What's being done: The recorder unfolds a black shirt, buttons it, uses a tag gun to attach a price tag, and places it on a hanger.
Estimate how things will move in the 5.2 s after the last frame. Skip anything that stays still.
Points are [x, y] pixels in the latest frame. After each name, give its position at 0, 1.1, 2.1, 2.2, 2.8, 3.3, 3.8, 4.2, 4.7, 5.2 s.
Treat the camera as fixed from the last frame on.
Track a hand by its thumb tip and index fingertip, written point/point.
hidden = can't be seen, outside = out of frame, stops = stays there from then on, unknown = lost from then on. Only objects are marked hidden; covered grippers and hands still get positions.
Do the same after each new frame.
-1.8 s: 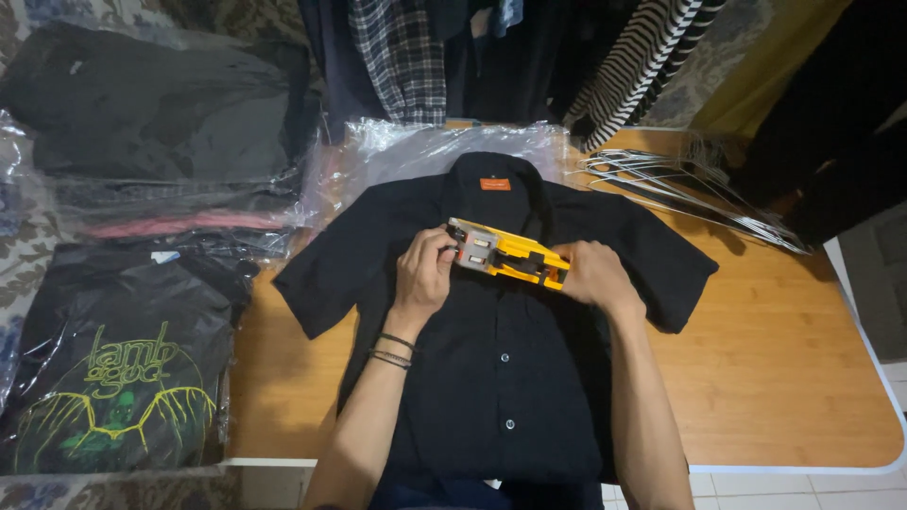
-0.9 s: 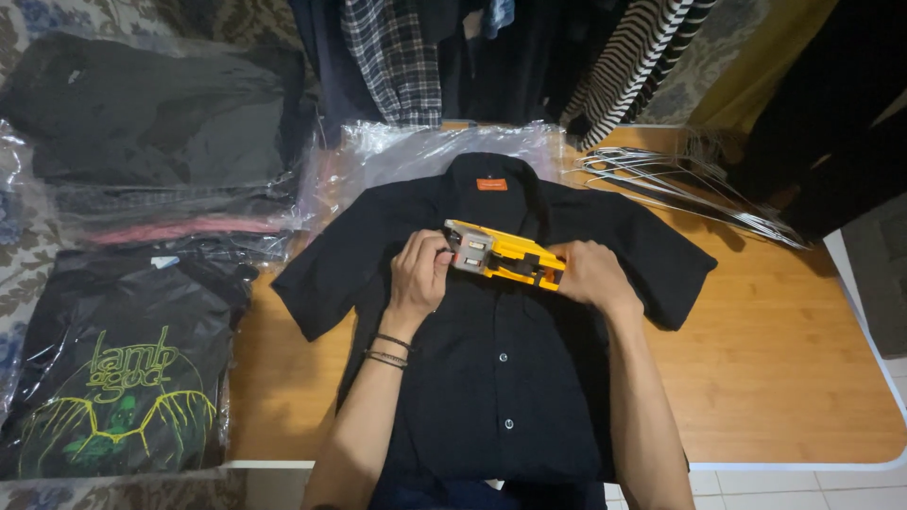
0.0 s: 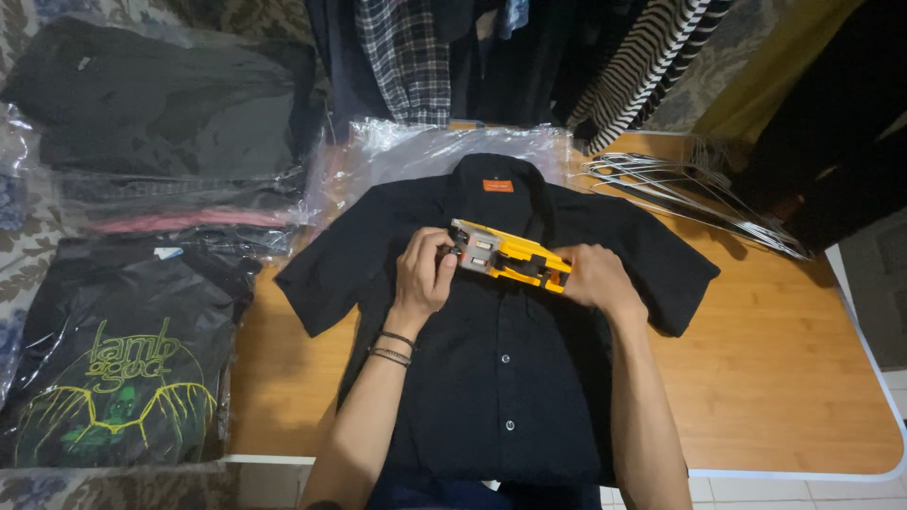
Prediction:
yellow price tag gun: [512, 255] [511, 256] [510, 256] [510, 256] [511, 255] [512, 255] [512, 259] [525, 241] [517, 201] [510, 211]
left hand: [453, 250]/[448, 243] [452, 253]/[451, 246] [453, 252]/[451, 245] [452, 252]/[451, 245] [451, 253]/[448, 244] [453, 258]/[447, 247] [439, 242]/[442, 230] [442, 229]/[444, 218] [459, 243]/[454, 235] [459, 246]/[455, 238]
right hand: [551, 275]/[549, 255] [548, 277]/[548, 256] [548, 278]/[548, 259] [548, 277]/[547, 258] [548, 277]/[549, 258] [548, 275]/[550, 256] [555, 281]/[548, 258] [546, 290]/[547, 280] [518, 247]/[511, 253] [497, 250]/[494, 258]

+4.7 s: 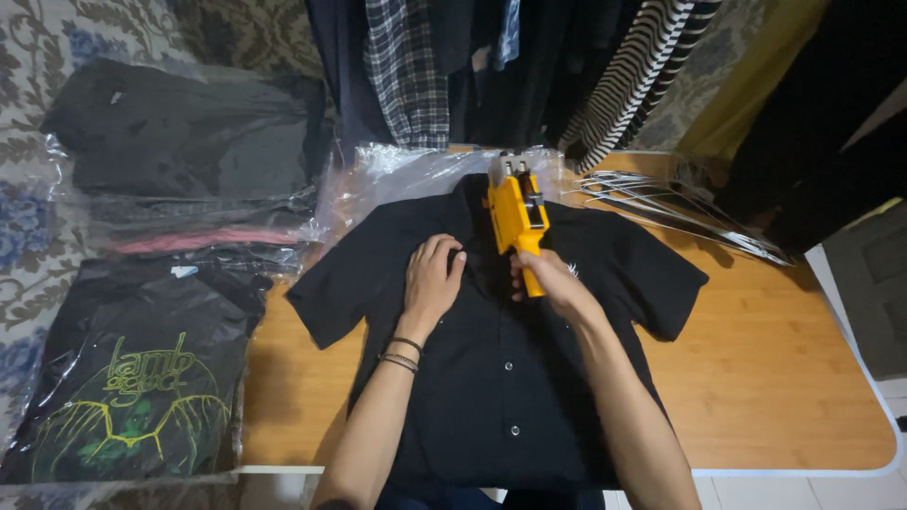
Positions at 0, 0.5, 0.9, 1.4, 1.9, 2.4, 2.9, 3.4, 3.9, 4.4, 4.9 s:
yellow price tag gun: [516, 215] [509, 225] [508, 225] [508, 226] [508, 225] [508, 223] [511, 222] [661, 249] [775, 324] [799, 331] [792, 329]
left hand: [462, 255]/[457, 248] [462, 258]/[458, 251] [463, 261]/[460, 252] [464, 264]/[464, 255] [467, 266]/[467, 261] [467, 267]/[467, 261] [468, 267]/[468, 262] [471, 264]/[471, 257] [607, 331]/[609, 314] [664, 336]/[665, 312] [644, 339]/[647, 314]
right hand: [518, 259]/[511, 264] [498, 261]/[495, 269] [496, 263]/[496, 277] [494, 264]/[495, 282] [495, 263]/[495, 279] [495, 264]/[497, 281] [500, 263]/[496, 272] [636, 301]/[649, 304] [742, 360]/[778, 371] [762, 368]/[812, 379] [758, 372]/[808, 382]

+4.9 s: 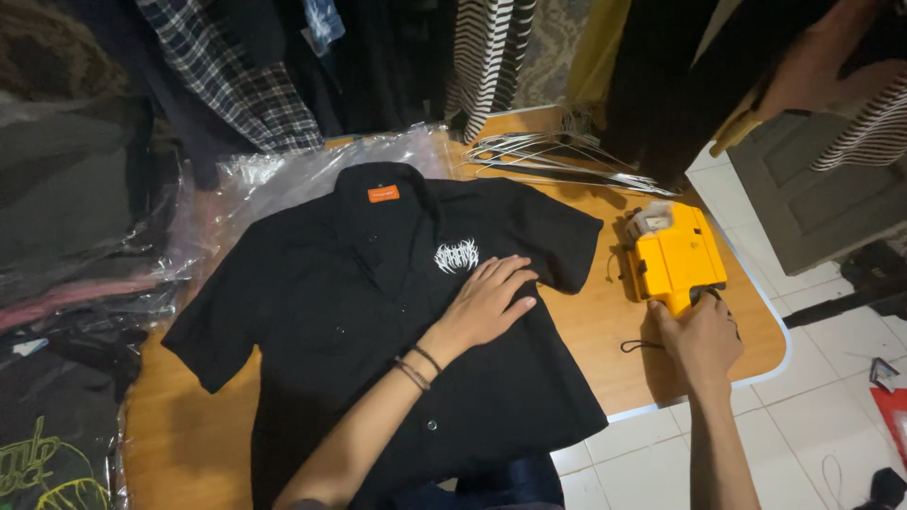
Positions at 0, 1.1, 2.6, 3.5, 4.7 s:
white wire hanger: hidden hidden [556, 165] [481, 149] [467, 220]
left hand: [532, 302]/[533, 276] [517, 221]/[521, 207] [482, 149]/[486, 147] [372, 155]/[377, 153] [342, 234]/[322, 227]
right hand: [652, 306]/[698, 304] [596, 202]/[607, 166] [597, 209]/[615, 180] [543, 184]/[559, 123] [469, 198]/[475, 204]

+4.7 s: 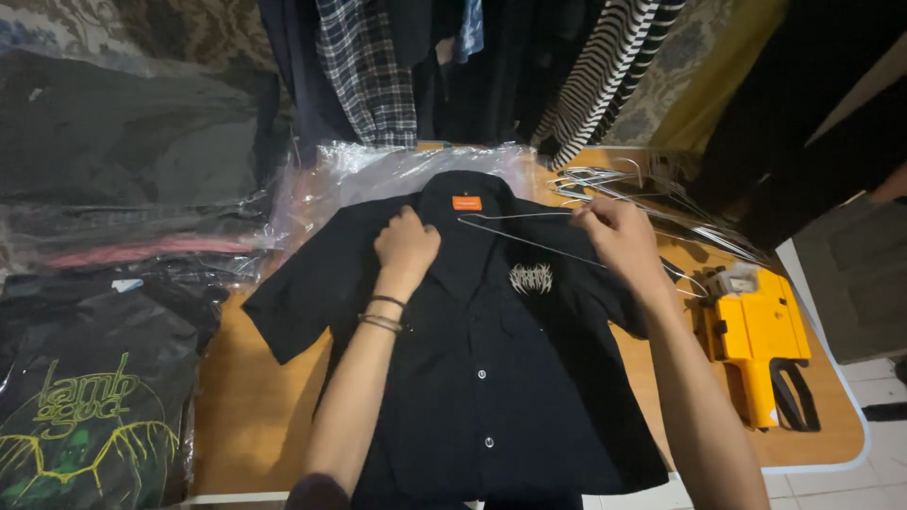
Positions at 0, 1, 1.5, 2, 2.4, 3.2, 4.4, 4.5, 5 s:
white wire hanger: [570, 234] [455, 176] [455, 187] [442, 193] [436, 196] [429, 194] [442, 193] stops
left hand: [426, 227]/[405, 216] [450, 204]/[439, 187] [411, 198]/[405, 188] [391, 206]/[394, 193] [385, 206]/[389, 191] [376, 204]/[381, 191] [405, 206]/[403, 192] [403, 208]/[401, 191] [414, 222]/[411, 209]
right hand: [580, 212]/[578, 219] [438, 199]/[432, 198] [434, 197]/[443, 198] [453, 198]/[450, 182] [545, 217]/[554, 201] [550, 218]/[552, 205] [499, 233]/[497, 216] [499, 237]/[501, 217] [496, 232]/[494, 211]

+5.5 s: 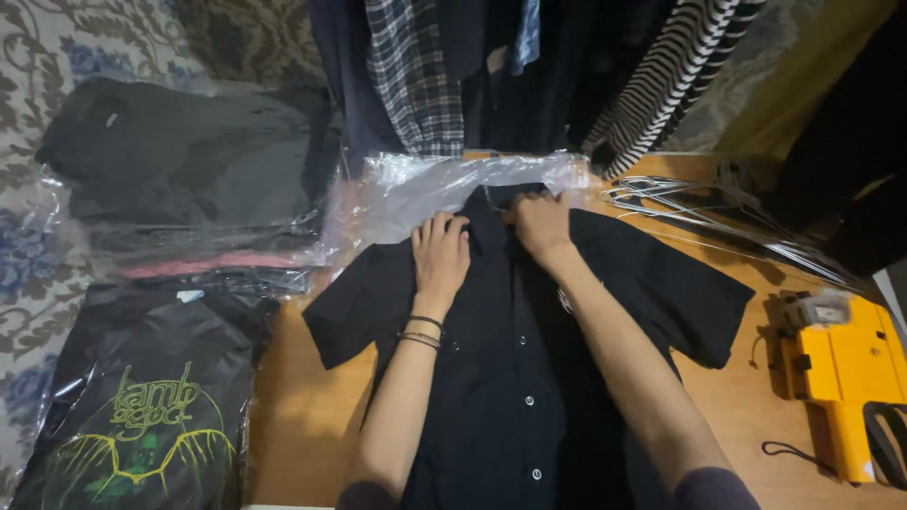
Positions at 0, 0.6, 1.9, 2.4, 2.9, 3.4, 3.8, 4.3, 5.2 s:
left hand: [466, 236]/[465, 222] [467, 235]/[464, 224] [517, 282]/[517, 276] [515, 280]/[515, 273] [516, 281]/[516, 274] [515, 280]/[514, 272] [514, 278]/[512, 269] [513, 278]/[510, 269] [518, 280]/[515, 277]
right hand: [515, 212]/[521, 210] [534, 195]/[539, 187] [529, 277]/[529, 278] [540, 277]/[536, 281] [530, 281]/[531, 280] [529, 283]/[524, 280] [528, 284]/[524, 280] [529, 283]/[525, 280] [520, 293]/[524, 287]

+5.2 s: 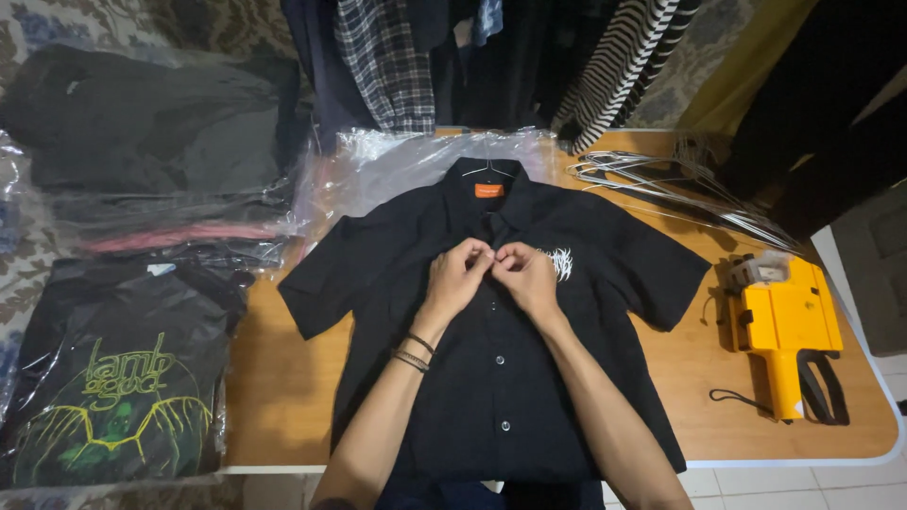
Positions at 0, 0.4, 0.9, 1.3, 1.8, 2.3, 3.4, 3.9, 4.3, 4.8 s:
left hand: [490, 253]/[487, 250] [485, 253]/[482, 249] [481, 252]/[477, 248] [486, 251]/[479, 248] [484, 256]/[475, 252] [482, 254]/[465, 255] [483, 258]/[469, 251] [482, 255]/[471, 250] [485, 266]/[485, 249] [484, 268]/[485, 245]

